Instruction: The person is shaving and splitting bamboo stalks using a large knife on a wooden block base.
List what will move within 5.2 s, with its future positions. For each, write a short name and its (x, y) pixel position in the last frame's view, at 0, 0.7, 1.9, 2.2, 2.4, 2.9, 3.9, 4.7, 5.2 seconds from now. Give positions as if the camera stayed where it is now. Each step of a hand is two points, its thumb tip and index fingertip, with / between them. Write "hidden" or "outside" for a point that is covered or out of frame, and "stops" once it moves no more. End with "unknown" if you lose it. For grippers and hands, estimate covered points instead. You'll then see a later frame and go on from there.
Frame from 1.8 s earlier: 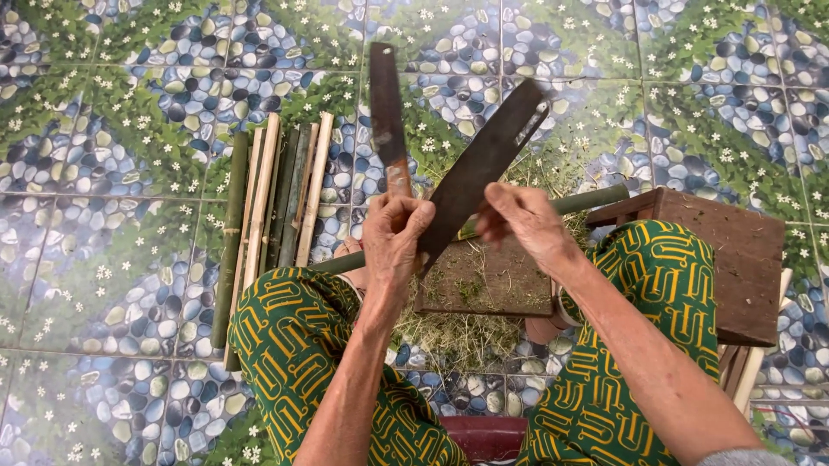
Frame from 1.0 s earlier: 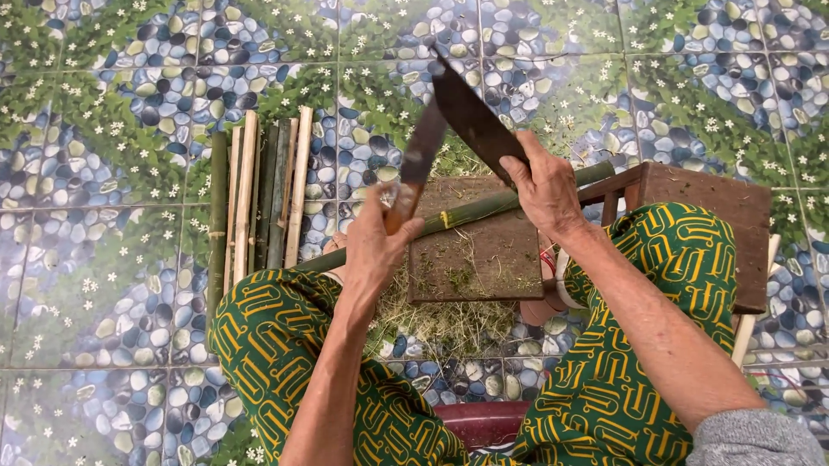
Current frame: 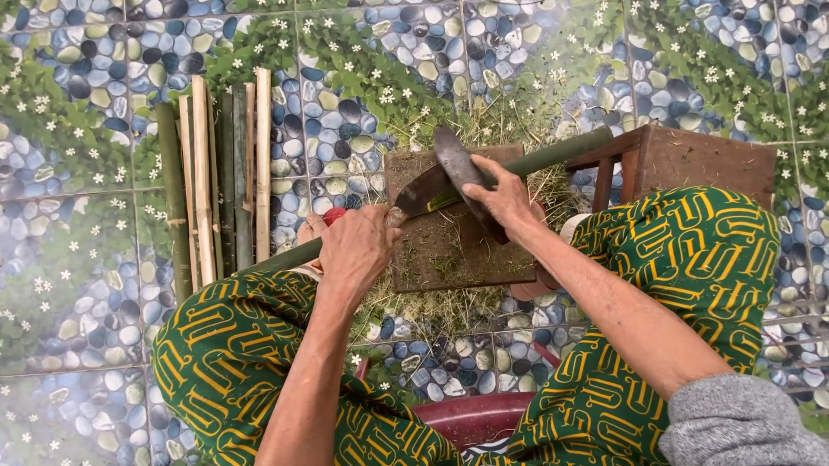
dark flat blade without handle: (468, 181) (451, 189) (438, 194) (423, 201) (474, 171) (457, 201) (454, 216) (471, 189) (466, 184)
left hand: (403, 228)/(385, 221) (398, 225)/(383, 227) (392, 225)/(378, 229) (389, 224)/(377, 225) (373, 219)/(370, 202) (378, 229)/(377, 224) (379, 225)/(382, 229) (387, 228)/(382, 231) (397, 234)/(388, 231)
right hand: (461, 191)/(469, 160) (447, 205)/(451, 166) (432, 216)/(432, 175) (425, 224)/(421, 183) (464, 183)/(470, 148) (460, 213)/(457, 178) (456, 235)/(452, 195) (468, 197)/(475, 163) (460, 197)/(465, 162)

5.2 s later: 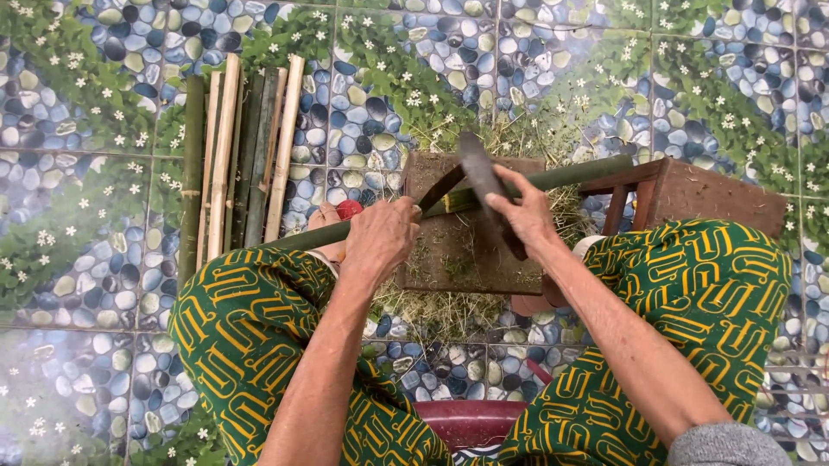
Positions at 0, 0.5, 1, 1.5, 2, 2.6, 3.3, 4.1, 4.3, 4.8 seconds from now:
knife with orange wooden handle: (422, 206) (421, 204) (421, 205) (402, 174) (375, 128) (385, 160) (410, 184) (398, 180) stops
dark flat blade without handle: (490, 192) (479, 188) (475, 191) (516, 141) (545, 125) (535, 120) (538, 74) (483, 114) (461, 130) (435, 153)
left hand: (417, 231)/(407, 228) (415, 221)/(404, 218) (420, 223)/(408, 222) (398, 201)/(391, 189) (401, 179)/(356, 120) (392, 181)/(397, 169) (419, 197)/(411, 205) (410, 192)/(403, 192) (407, 189)/(400, 195) (407, 184)/(401, 194)
right hand: (483, 203)/(492, 170) (469, 198)/(481, 165) (474, 198)/(483, 165) (507, 149)/(523, 109) (543, 143)/(564, 86) (535, 144)/(554, 80) (543, 95)/(567, 107) (484, 133)/(507, 134) (473, 151)/(495, 155) (450, 172)/(471, 174)

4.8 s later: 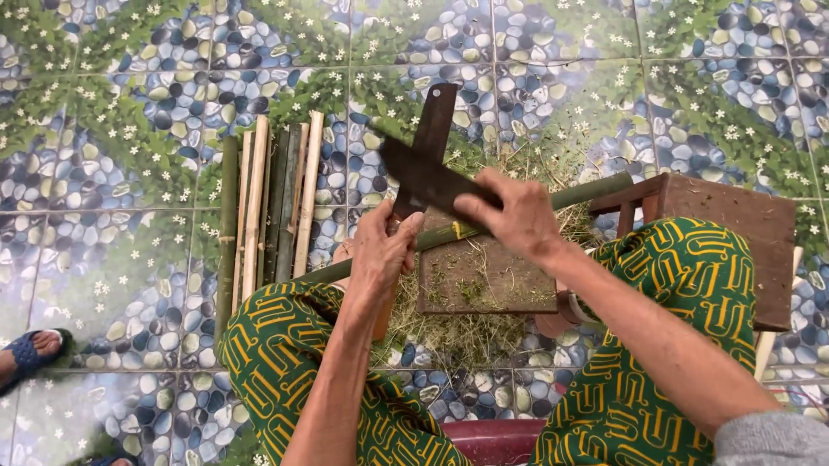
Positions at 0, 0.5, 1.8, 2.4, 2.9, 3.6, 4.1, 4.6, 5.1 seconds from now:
knife with orange wooden handle: (407, 210) (403, 208) (419, 215) (423, 214) (434, 220) (432, 222) (433, 219) (424, 219) (419, 219)
dark flat blade without handle: (440, 185) (438, 195) (476, 152) (477, 147) (496, 130) (484, 138) (491, 139) (469, 164) (454, 182)
left hand: (417, 214)/(413, 223) (415, 216)/(410, 225) (428, 214)/(414, 155) (431, 215)/(424, 171) (444, 227)/(444, 186) (443, 226)/(441, 187) (446, 225)/(439, 182) (436, 223)/(426, 180) (429, 225)/(425, 189)
right hand: (455, 200)/(475, 201) (460, 212)/(480, 208) (481, 157)/(495, 172) (483, 156)/(495, 167) (501, 138)/(511, 150) (487, 145)/(503, 160) (494, 147)/(509, 160) (475, 175)/(488, 179) (456, 196)/(472, 204)

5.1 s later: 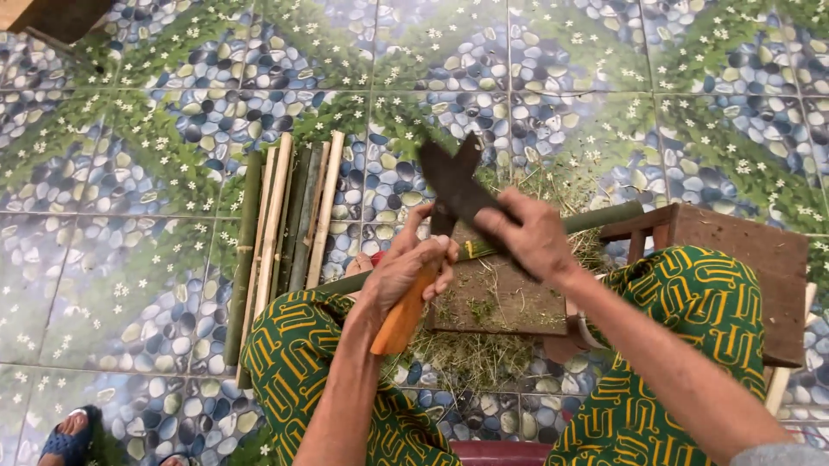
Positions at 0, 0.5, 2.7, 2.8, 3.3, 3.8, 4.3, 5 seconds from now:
knife with orange wooden handle: (437, 236) (441, 238) (455, 249) (455, 252) (462, 242) (451, 262) (447, 255) (421, 252)
dark flat blade without handle: (471, 202) (475, 192) hidden hidden hidden outside (552, 208) (531, 199)
left hand: (446, 242)/(444, 208) (451, 242)/(448, 206) (449, 206)/(429, 168) (450, 208)/(433, 171) (458, 208)/(443, 174) (452, 236)/(435, 198) (454, 237)/(435, 198) (438, 247)/(424, 212)

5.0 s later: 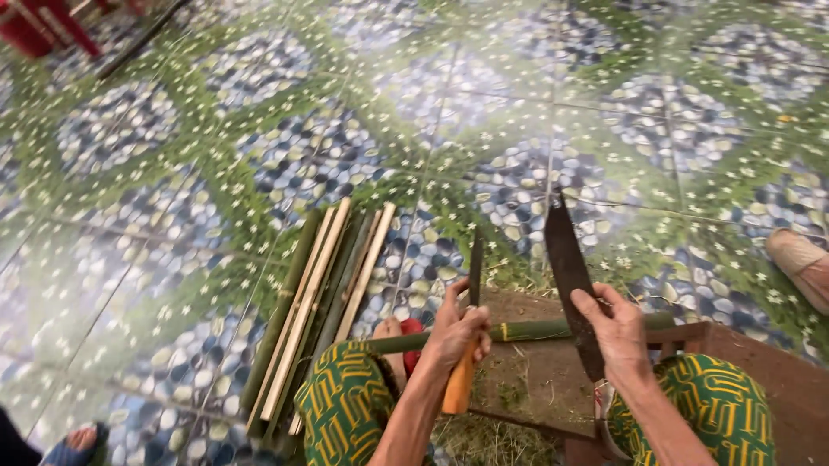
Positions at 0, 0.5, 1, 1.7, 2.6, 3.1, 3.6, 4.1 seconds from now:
knife with orange wooden handle: (471, 315) (464, 315) (472, 299) (469, 300) (459, 307) (454, 293) (464, 301) (457, 297)
dark flat blade without handle: (573, 285) (570, 288) (559, 265) (553, 268) (538, 276) (532, 262) (524, 273) (529, 279)
left hand: (490, 311)/(477, 280) (482, 311)/(468, 284) (490, 290)/(474, 265) (484, 292)/(473, 273) (476, 298)/(466, 278) (459, 291)/(453, 280) (476, 295)/(467, 280) (467, 295)/(453, 278)
right hand: (577, 299)/(579, 298) (573, 300)/(573, 300) (560, 276)/(558, 275) (555, 274)/(556, 282) (541, 280)/(542, 287) (535, 273)/(535, 280) (525, 281)/(533, 292) (529, 283)/(532, 288)

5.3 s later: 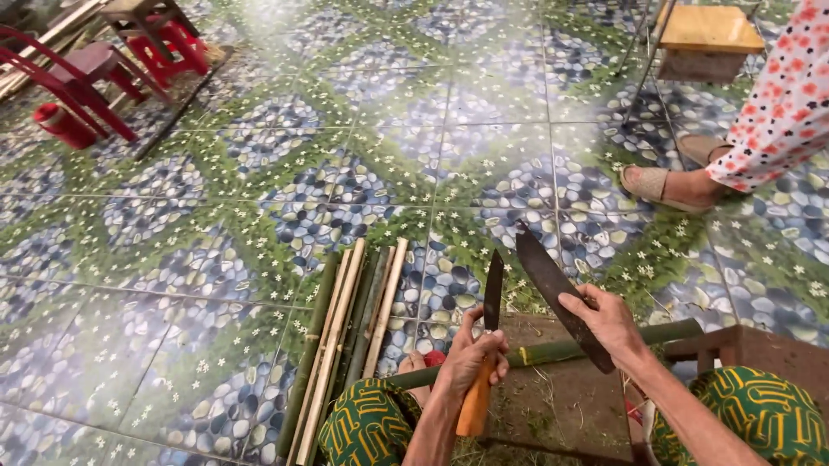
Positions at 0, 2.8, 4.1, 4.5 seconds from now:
knife with orange wooden handle: (490, 337) (476, 323) (497, 337) (498, 338)
dark flat blade without handle: (561, 296) (551, 299) (519, 312) (541, 300)
left hand: (505, 335)/(491, 310) (479, 339)/(466, 315) (505, 339)/(502, 316) (506, 341)/(508, 317)
right hand: (563, 302)/(566, 307) (553, 310)/(553, 310) (532, 326)/(542, 330) (544, 317)/(553, 321)

